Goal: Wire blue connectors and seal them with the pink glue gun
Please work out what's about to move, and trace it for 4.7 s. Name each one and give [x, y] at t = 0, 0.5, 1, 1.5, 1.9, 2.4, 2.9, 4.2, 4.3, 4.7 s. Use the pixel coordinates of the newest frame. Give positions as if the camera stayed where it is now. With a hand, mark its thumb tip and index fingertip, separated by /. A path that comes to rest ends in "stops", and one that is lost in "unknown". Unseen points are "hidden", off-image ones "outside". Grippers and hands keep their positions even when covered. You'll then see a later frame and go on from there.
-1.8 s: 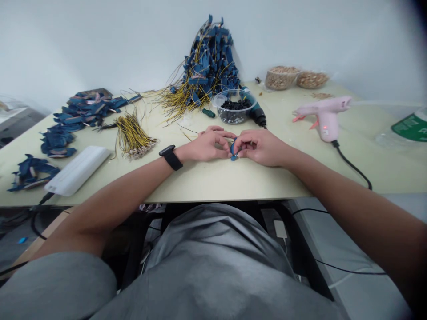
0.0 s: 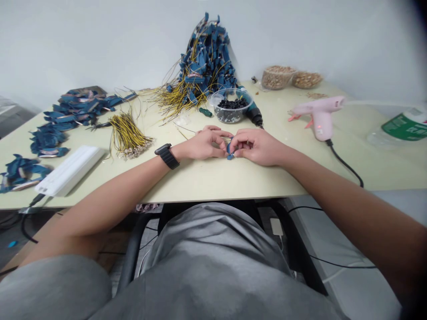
left hand: [229, 158]/[223, 157] [228, 158]/[222, 157] [224, 156]/[224, 145] [232, 166]/[231, 140] [232, 165]/[229, 140] [233, 161]/[223, 142] [235, 161]/[220, 149] [231, 151]/[227, 152] [231, 153]/[227, 153] [230, 155]/[225, 155]
right hand: [232, 157]/[230, 155] [232, 157]/[230, 155] [233, 157]/[232, 155] [233, 157]/[232, 155] [232, 156]/[231, 154] [239, 152]/[237, 151] stops

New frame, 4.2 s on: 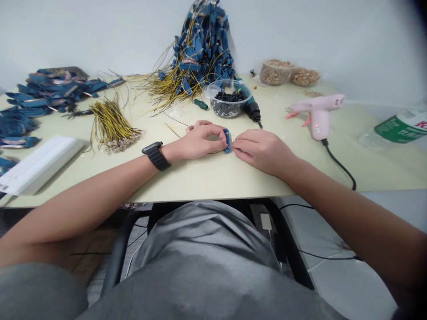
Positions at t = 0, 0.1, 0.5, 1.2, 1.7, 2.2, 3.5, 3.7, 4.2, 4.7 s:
blue connector with wires: [228, 141] [227, 141] [227, 141] [226, 142] [226, 142] [226, 142] [226, 141] [224, 144] [222, 147] [221, 148]
right hand: [235, 147]/[230, 152] [235, 147]/[230, 151] [235, 148]/[230, 151] [234, 147]/[229, 151] [235, 148]/[232, 154] [235, 148]/[231, 155] [232, 143]/[226, 149] [230, 144]/[225, 148] [222, 144]/[223, 148] [221, 150]/[224, 150]

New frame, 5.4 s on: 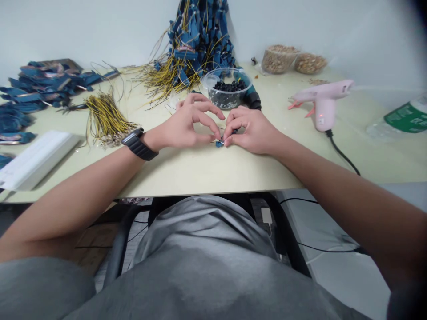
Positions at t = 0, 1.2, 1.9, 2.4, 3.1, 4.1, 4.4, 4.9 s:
blue connector with wires: [220, 141] [220, 142] [219, 142] [218, 141] [218, 140] [225, 128] [228, 126] [233, 119]
left hand: [220, 143]/[217, 140] [223, 145]/[219, 140] [224, 163]/[230, 124] [224, 164]/[229, 122] [224, 163]/[228, 120] [235, 149]/[229, 114] [240, 152]/[232, 109] [232, 148]/[218, 136]
right hand: [217, 143]/[223, 144] [217, 143]/[223, 144] [219, 143]/[220, 147] [216, 145]/[219, 146] [220, 144]/[220, 140] [219, 128]/[231, 131] [221, 129]/[222, 121] [224, 120]/[226, 113]

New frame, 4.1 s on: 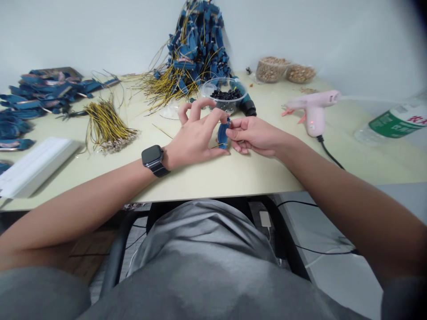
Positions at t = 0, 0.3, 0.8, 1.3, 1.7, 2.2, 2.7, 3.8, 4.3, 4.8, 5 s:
blue connector with wires: [223, 134] [225, 133] [230, 126] [229, 126] [227, 129] [226, 131] [220, 128] stops
pink glue gun: [314, 107] [314, 107] [314, 107] [314, 107] [314, 107] [314, 107] [314, 107] [303, 106] [271, 132] stops
left hand: [233, 154]/[226, 120] [238, 157]/[229, 117] [229, 154]/[216, 142] [223, 143]/[218, 145] [234, 158]/[228, 115] [234, 154]/[231, 115] [227, 148]/[227, 114] [227, 148]/[225, 117] [230, 150]/[226, 116] stops
right hand: [217, 134]/[228, 137] [219, 135]/[220, 128] [222, 127]/[224, 120] [220, 128]/[223, 121] [220, 130]/[221, 126] [219, 136]/[221, 130] [297, 131]/[299, 141] [279, 133]/[278, 133] [248, 148]/[257, 158] stops

